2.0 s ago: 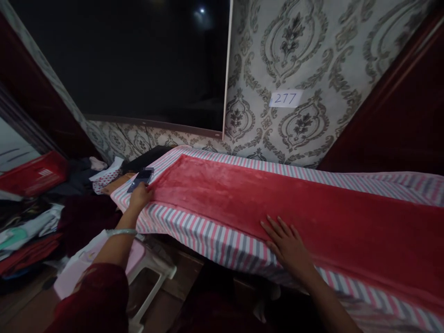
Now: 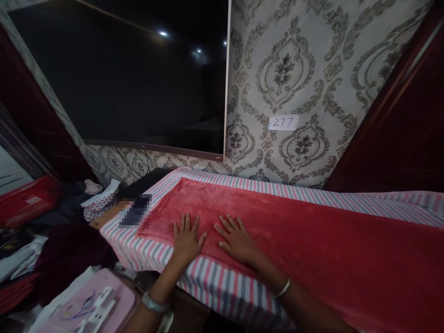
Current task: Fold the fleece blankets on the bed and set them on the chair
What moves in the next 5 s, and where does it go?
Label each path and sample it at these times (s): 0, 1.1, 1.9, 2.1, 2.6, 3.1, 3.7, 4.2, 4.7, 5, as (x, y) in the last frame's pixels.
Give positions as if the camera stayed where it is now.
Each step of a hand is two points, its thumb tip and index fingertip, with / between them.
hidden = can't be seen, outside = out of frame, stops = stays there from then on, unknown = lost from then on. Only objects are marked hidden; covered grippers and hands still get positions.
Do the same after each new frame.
left hand: (204, 232)/(200, 216) (204, 242)/(203, 221) (184, 237)/(181, 221) (184, 235)/(181, 220) (184, 233)/(179, 219) (244, 267)/(249, 243) (241, 264)/(249, 245) (283, 297)/(293, 268) (290, 309)/(299, 274) (286, 303)/(298, 272)
right hand: (219, 245)/(214, 227) (201, 193)/(201, 187) (181, 196)/(181, 189) (182, 192)/(182, 185) (212, 201)/(209, 194) (230, 208)/(226, 198) (236, 193)/(234, 186) (268, 217)/(262, 205) (261, 199)/(258, 190) (265, 197)/(262, 188)

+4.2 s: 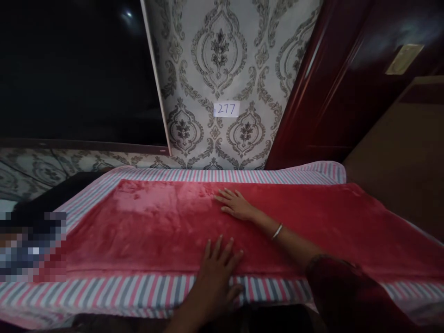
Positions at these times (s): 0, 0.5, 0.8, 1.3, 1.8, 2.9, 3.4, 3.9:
red fleece blanket: (257, 227) (257, 227) (257, 227) (257, 227) (257, 227) (264, 223) (266, 223) (266, 227)
left hand: (233, 285)/(240, 254) (240, 293)/(245, 258) (237, 289)/(244, 257) (267, 294)/(275, 257) (266, 297)/(275, 259) (82, 245)/(75, 234) (83, 235)/(75, 239) (157, 187)/(158, 187)
right hand: (219, 209)/(213, 198) (213, 192)/(210, 184) (216, 189)/(213, 181) (238, 209)/(232, 197) (235, 189)/(232, 181) (226, 255)/(217, 240) (224, 254)/(216, 239) (224, 249)/(217, 233)

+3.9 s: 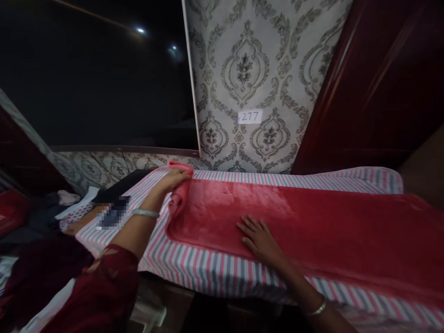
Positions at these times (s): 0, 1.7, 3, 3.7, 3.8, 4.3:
left hand: (192, 178)/(192, 178) (254, 251)/(258, 243) (225, 188)/(222, 180) (217, 185)/(218, 181) (217, 193)/(217, 187) (217, 221)/(219, 206)

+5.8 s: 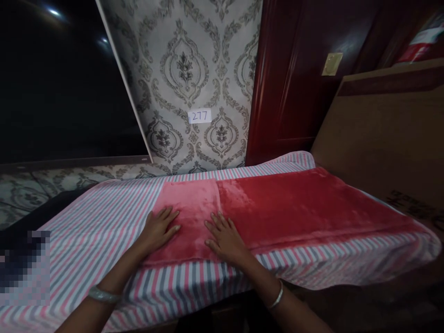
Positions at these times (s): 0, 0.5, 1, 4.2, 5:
red fleece blanket: (234, 211) (234, 211) (234, 211) (234, 211) (185, 214)
left hand: (178, 224)/(179, 211) (212, 190)/(214, 182) (213, 192)/(214, 182) unknown
right hand: (206, 242)/(205, 222) (205, 243)/(203, 223) (207, 245)/(204, 225) (238, 225)/(234, 211) (357, 217)/(355, 217)

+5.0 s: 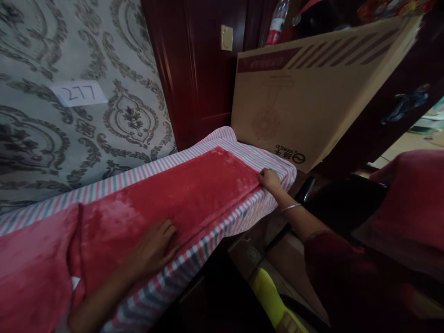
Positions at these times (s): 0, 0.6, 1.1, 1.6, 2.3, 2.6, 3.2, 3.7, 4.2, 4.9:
red fleece blanket: (101, 242) (102, 245) (109, 240) (109, 242) (112, 241) (111, 240) (104, 243) (105, 237) stops
left hand: (178, 243)/(177, 234) (173, 249)/(180, 243) (137, 282)/(139, 269) (133, 285)/(139, 276) (171, 251)/(176, 249) (164, 262)/(171, 253) (113, 294)/(126, 281) (165, 214)/(162, 199) (163, 217)/(162, 202) (163, 221)/(164, 204)
right hand: (260, 175)/(260, 175) (265, 175)/(264, 175) (264, 179)/(266, 179) (267, 179)/(268, 177) (225, 210)/(222, 212) (231, 211)/(225, 208) (259, 186)/(255, 184) (235, 183)/(235, 174) (216, 167)/(214, 159) (205, 160)/(204, 156)

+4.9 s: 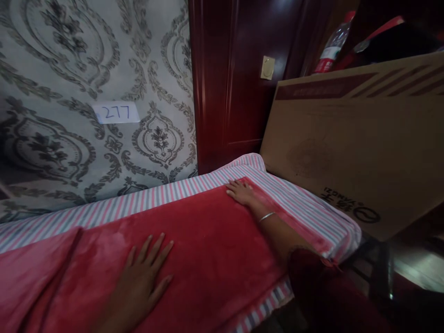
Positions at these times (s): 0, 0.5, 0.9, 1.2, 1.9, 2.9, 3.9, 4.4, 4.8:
red fleece blanket: (94, 282) (94, 282) (78, 305) (73, 310) (82, 306) (104, 288) (89, 281) (85, 282) (70, 298)
left hand: (167, 271)/(172, 244) (169, 275)/(175, 245) (172, 273)/(175, 243) (172, 271)/(174, 243) (149, 247)/(154, 242) unknown
right hand: (230, 190)/(229, 184) (245, 187)/(249, 184) (275, 201)/(281, 204) (283, 213)/(285, 211) (205, 228)/(200, 214) outside outside/(233, 297) (224, 319)/(231, 270) (214, 305)/(229, 261)

